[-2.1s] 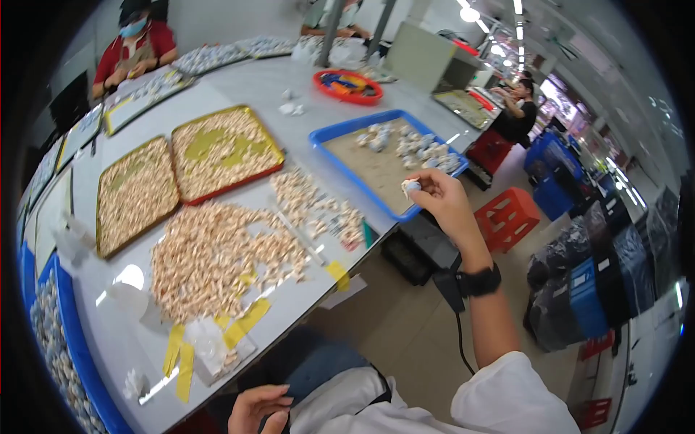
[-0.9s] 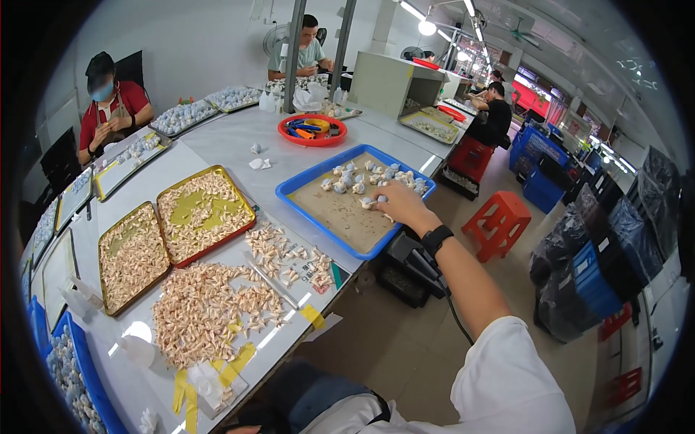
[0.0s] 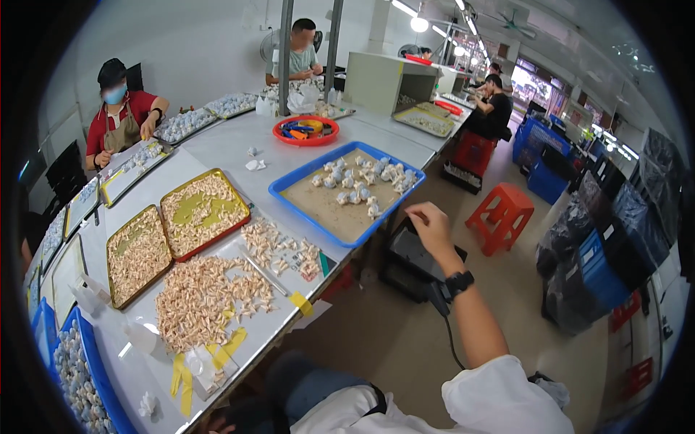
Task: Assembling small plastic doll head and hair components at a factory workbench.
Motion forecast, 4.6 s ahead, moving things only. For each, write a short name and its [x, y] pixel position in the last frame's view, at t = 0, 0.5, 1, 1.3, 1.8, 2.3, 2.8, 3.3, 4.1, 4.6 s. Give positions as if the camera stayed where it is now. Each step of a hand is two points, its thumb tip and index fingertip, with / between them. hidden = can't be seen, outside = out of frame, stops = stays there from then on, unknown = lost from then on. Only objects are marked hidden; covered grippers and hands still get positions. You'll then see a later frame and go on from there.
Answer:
left hand: [215, 429]/[217, 418] [174, 424]/[178, 409] [288, 390]/[286, 384] [344, 385]/[339, 385] [341, 381]/[337, 382] [345, 385]/[340, 387] [344, 386]/[343, 387] [189, 413]/[195, 399] outside unknown
right hand: [416, 217]/[414, 213] [422, 425]/[423, 426] [391, 385]/[390, 388] [409, 389]/[413, 389] [415, 374]/[420, 373] [414, 371]/[418, 372] [409, 370]/[411, 373] [392, 362]/[393, 357] [335, 344]/[337, 343] [392, 345]/[393, 345]

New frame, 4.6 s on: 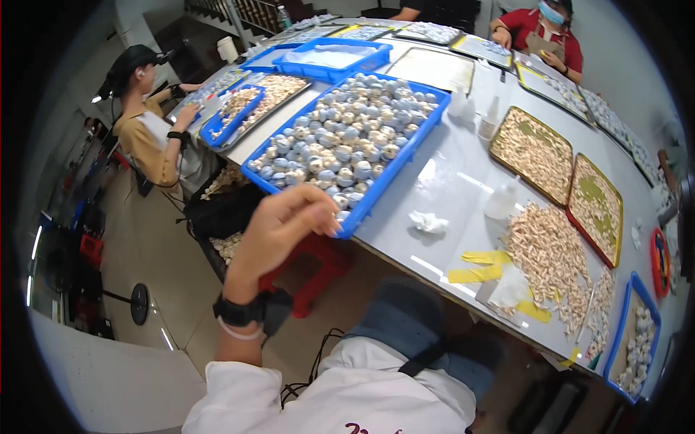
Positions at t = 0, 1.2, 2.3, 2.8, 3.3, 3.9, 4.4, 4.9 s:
blue-haired doll head: hidden [379, 216] [468, 282] [471, 286] [481, 287] [480, 309] [473, 285] [460, 274]
pointed doll ear with red earring: hidden hidden [540, 312] [525, 299] [525, 297] [484, 317] [473, 295] [466, 285]
left hand: [327, 206]/[335, 211] [378, 234]/[388, 209] [468, 295]/[470, 273] [475, 293]/[469, 279] [488, 301]/[481, 278] [475, 331]/[476, 297] [467, 310]/[469, 280] [464, 293]/[457, 257]
right hand: [477, 411]/[475, 412] [503, 412]/[502, 411] [539, 316]/[548, 308] [534, 307]/[536, 296] [532, 306]/[535, 299] [492, 326]/[499, 315] [578, 306]/[583, 297] [583, 302]/[585, 291]

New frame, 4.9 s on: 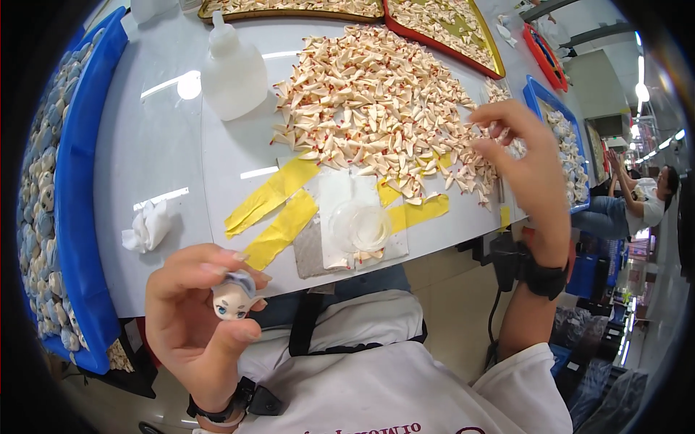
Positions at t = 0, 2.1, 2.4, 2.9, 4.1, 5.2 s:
blue-haired doll head: [233, 296] [244, 308] [269, 307] [287, 310] [339, 330] hidden
pointed doll ear with red earring: hidden [535, 138] [415, 217] [384, 214] [359, 322] hidden
left hand: [264, 332]/[209, 264] [270, 350]/[232, 279] [295, 344]/[248, 270] [326, 360]/[283, 264] [348, 337]/[333, 302] [69, 235]/[49, 189]
right hand: [488, 147]/[483, 130] [536, 139]/[539, 133] [433, 213]/[434, 197] [415, 209]/[410, 195] [372, 324]/[393, 286] [535, 156]/[533, 139]

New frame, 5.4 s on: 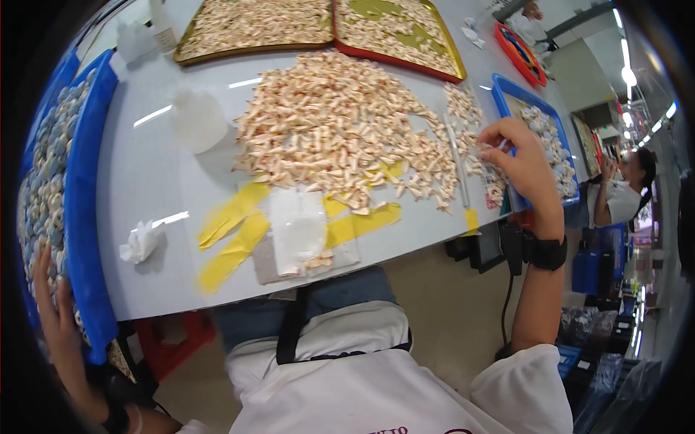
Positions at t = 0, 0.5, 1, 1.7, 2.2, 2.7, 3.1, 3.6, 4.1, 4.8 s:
blue-haired doll head: hidden [67, 287] [59, 287] [80, 366] [216, 308] [238, 297] [251, 306] [284, 335] [284, 326] [243, 307]
pointed doll ear with red earring: hidden hidden hidden hidden [418, 185] [330, 246] [323, 238] [295, 345] [290, 328] [251, 314]
left hand: [59, 281]/[45, 253] [70, 297]/[55, 270] [64, 290]/[55, 273] [99, 388]/[64, 355] [229, 346]/[207, 294] [250, 327]/[229, 272] [269, 353]/[241, 288] [304, 380]/[271, 309] [310, 348]/[269, 298] [272, 330]/[232, 287]
right hand: [491, 153]/[490, 141] [513, 132]/[508, 122] [544, 145]/[535, 138] [551, 155]/[549, 148] [423, 185]/[429, 168] [350, 232]/[334, 218] [344, 232]/[325, 222] [303, 338]/[312, 330] [318, 305]/[312, 313] [393, 158]/[386, 148]

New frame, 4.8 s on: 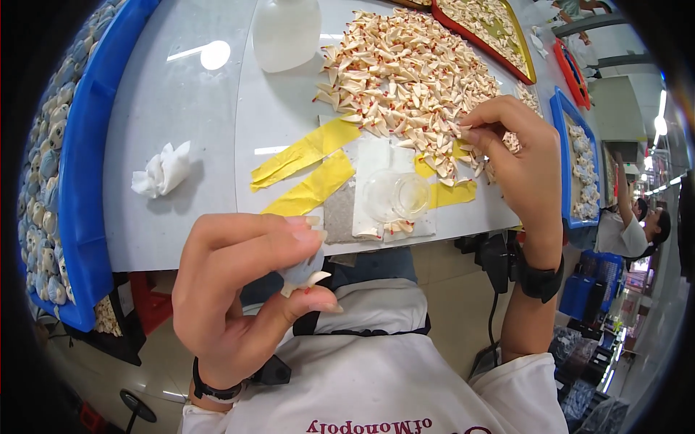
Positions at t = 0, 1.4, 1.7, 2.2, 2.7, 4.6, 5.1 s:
blue-haired doll head: [302, 269] [299, 303] [313, 279] [320, 290] [325, 293] [592, 184] hidden
pointed doll ear with red earring: [317, 279] hidden [293, 294] [292, 286] [297, 298] hidden hidden
pointed doll ear with red earring: [460, 129] [465, 182] [429, 190] [416, 201] [373, 282] hidden hidden
left hand: [338, 302]/[299, 240] [329, 331]/[294, 296] [330, 339]/[317, 281] [349, 349]/[306, 253] [354, 351]/[307, 236] [46, 263]/[34, 216] [50, 204]/[36, 171]
right hand: [479, 134]/[476, 122] [473, 185]/[486, 172] [454, 186]/[455, 182] [448, 201]/[450, 199] [378, 289]/[401, 269] [586, 187]/[588, 174] [533, 157]/[533, 149]

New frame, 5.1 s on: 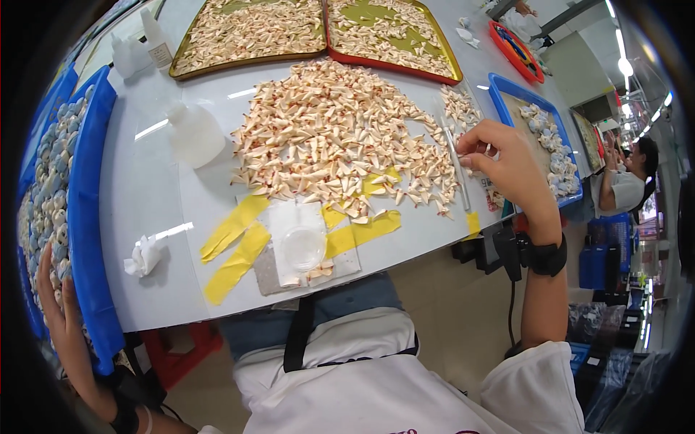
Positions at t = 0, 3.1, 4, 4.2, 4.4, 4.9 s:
blue-haired doll head: hidden [113, 396] [208, 332] [209, 330] [214, 322] [257, 349]
pointed doll ear with red earring: hidden hidden [328, 239] [315, 237] [326, 245] [285, 373]
left hand: [65, 280]/[48, 253] [140, 412]/[96, 390] [228, 373]/[204, 312] [228, 373]/[204, 311] [234, 363]/[212, 294] [285, 397]/[245, 327]
right hand: [470, 158]/[468, 150] [471, 159]/[474, 151] [343, 233]/[337, 218] [342, 231]/[328, 216] [351, 235]/[333, 222] [278, 384]/[295, 362]

